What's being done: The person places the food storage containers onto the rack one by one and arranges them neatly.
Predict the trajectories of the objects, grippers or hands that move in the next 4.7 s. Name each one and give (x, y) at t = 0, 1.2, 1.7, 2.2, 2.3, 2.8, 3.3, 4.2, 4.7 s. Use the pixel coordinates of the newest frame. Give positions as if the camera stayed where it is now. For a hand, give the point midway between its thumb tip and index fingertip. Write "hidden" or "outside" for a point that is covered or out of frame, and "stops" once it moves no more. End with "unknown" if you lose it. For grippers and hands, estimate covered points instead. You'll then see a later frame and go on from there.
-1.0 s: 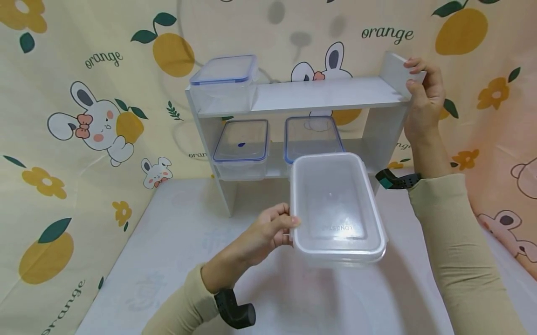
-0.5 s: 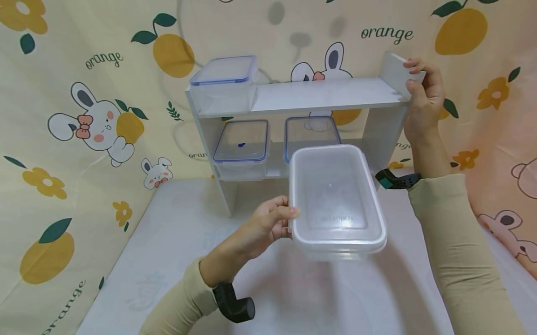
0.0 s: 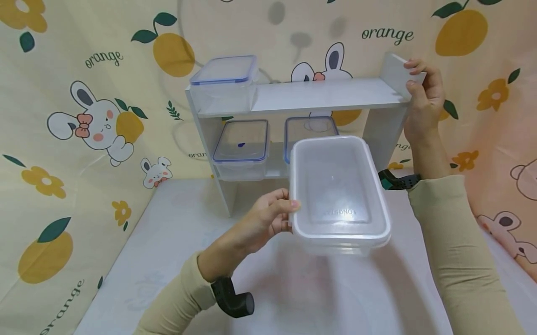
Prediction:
clear food container with white lid: (340, 195) (339, 170) (341, 160) (337, 145) (336, 144) (332, 129) (327, 117) (321, 99) (324, 96)
left hand: (307, 203) (305, 178) (303, 166) (300, 151) (300, 150) (293, 135) (287, 120) (282, 94) (287, 90)

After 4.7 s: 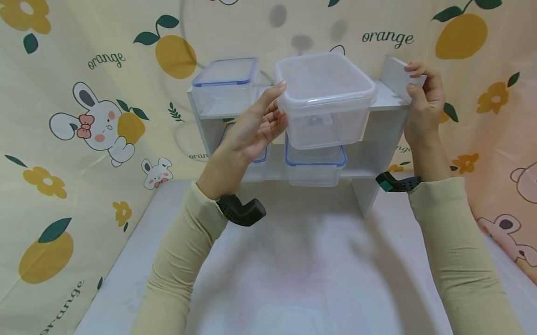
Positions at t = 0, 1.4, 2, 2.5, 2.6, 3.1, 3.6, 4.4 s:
clear food container with white lid: (325, 99) (322, 87) (321, 86) (321, 86) (321, 86) (321, 86) (321, 84) (318, 83)
left hand: (288, 92) (289, 87) (282, 103) (293, 111) (295, 111) (316, 109) (339, 98) (326, 94)

